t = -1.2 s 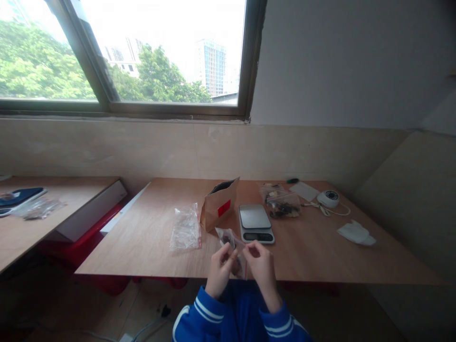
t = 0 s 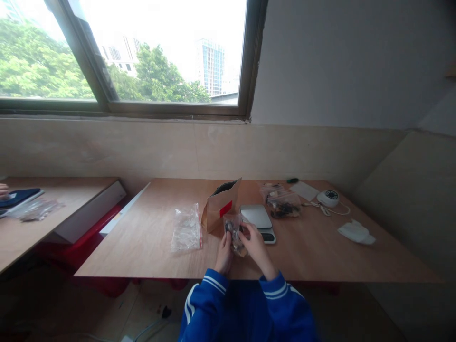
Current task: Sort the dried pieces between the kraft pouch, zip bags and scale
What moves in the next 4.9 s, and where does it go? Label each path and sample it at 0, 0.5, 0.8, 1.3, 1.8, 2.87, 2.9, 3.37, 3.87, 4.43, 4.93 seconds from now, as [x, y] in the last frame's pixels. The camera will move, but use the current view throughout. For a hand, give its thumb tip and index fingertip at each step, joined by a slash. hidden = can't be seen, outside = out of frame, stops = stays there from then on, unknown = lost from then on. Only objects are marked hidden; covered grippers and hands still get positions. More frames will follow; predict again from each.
clear zip bag: [235, 237] [240, 240] stops
dark and tan dried pieces: hidden hidden hidden hidden [248, 230] [233, 180] [231, 177] [223, 181] hidden hidden hidden
right hand: [239, 231]/[237, 224] [237, 235]/[237, 227] [237, 234]/[238, 229] [237, 236]/[238, 229] [242, 233]/[245, 225] [234, 183]/[237, 172] [234, 181]/[237, 170] [226, 184]/[226, 174] [228, 187]/[218, 187] [252, 210]/[245, 210] [239, 229]/[237, 224]

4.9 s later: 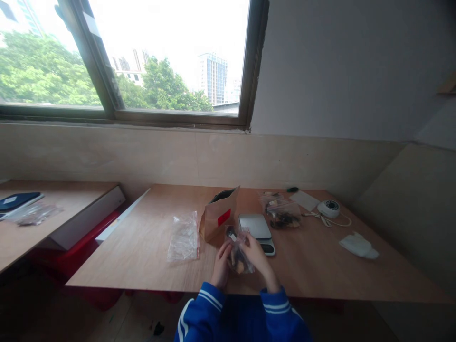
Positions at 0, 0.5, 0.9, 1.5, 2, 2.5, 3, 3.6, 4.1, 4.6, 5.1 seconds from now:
thin tan dried slice: hidden hidden hidden [249, 240] [238, 192] [226, 195] hidden hidden hidden hidden hidden
right hand: [238, 239]/[236, 234] [238, 238]/[237, 235] [235, 237]/[235, 235] [248, 237]/[248, 239] [245, 193]/[242, 192] [233, 193]/[228, 192] [248, 207]/[240, 198] [254, 246]/[252, 246] [239, 256]/[240, 251] [244, 250]/[247, 245] [259, 241]/[261, 237]

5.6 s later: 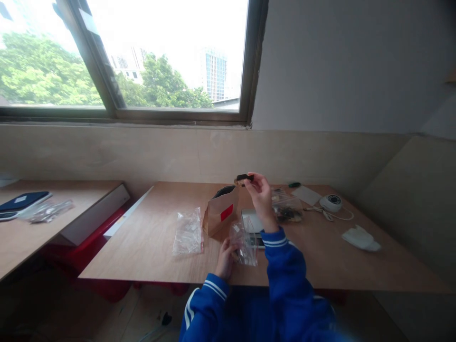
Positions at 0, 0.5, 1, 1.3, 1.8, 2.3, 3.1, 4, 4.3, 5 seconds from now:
long dark dried pieces: [244, 178] [228, 189] [225, 193] hidden hidden hidden hidden hidden hidden hidden
right hand: [247, 182]/[249, 176] [233, 190]/[230, 182] [229, 191]/[227, 186] [229, 191]/[225, 185] [238, 191]/[232, 191] [252, 231]/[250, 232] [239, 244]/[236, 238] [235, 257]/[233, 247] [239, 256]/[240, 247] [244, 196]/[244, 189]

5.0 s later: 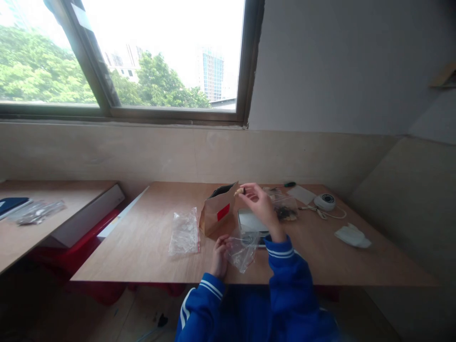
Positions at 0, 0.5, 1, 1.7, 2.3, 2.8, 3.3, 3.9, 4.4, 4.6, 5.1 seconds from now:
clear zip bag: [242, 251] [243, 253] [243, 243] [235, 248] [218, 251] [174, 246] [181, 234] stops
clear zip bag: [283, 208] [283, 208] [283, 208] [283, 208] [283, 208] [283, 208] [275, 205] [236, 232] [226, 250] [228, 252] [230, 252]
left hand: [229, 245]/[228, 237] [230, 246]/[228, 238] [230, 243]/[226, 236] [225, 238]/[228, 233] [213, 251]/[213, 245] [170, 245]/[165, 239] [177, 240]/[174, 234] [240, 249]/[243, 250] [230, 249]/[229, 254] [229, 251]/[228, 255] [232, 250]/[228, 260]
right hand: [240, 195]/[241, 189] [247, 205]/[245, 199] [250, 241]/[255, 237] [241, 248]/[243, 239] [228, 248]/[227, 238] [272, 219]/[267, 215] [283, 204]/[281, 203] [241, 230]/[241, 234] [231, 248]/[225, 252] [228, 256]/[225, 255] [228, 256]/[227, 261]

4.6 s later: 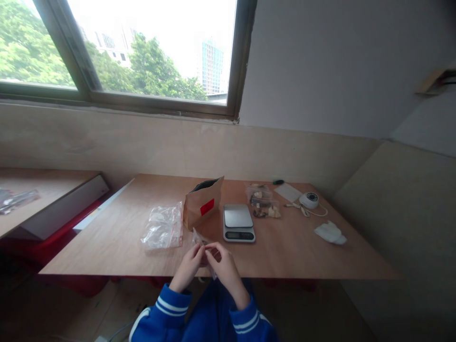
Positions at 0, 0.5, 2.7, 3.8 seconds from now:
clear zip bag: [203, 247] [203, 247] [210, 237] hidden
right hand: [207, 251]/[204, 250] [206, 250]/[205, 256] [210, 233]/[207, 225] [213, 182]/[215, 174]

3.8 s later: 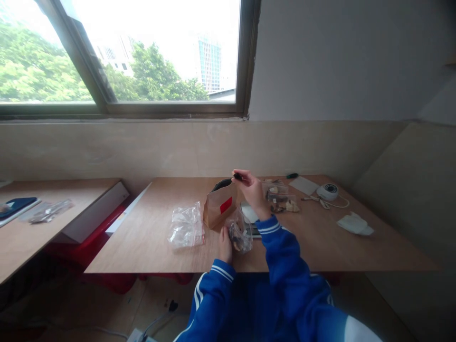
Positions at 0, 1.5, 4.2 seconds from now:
right hand: [233, 180]/[234, 172] [237, 192]/[231, 182] [249, 226]/[244, 219]

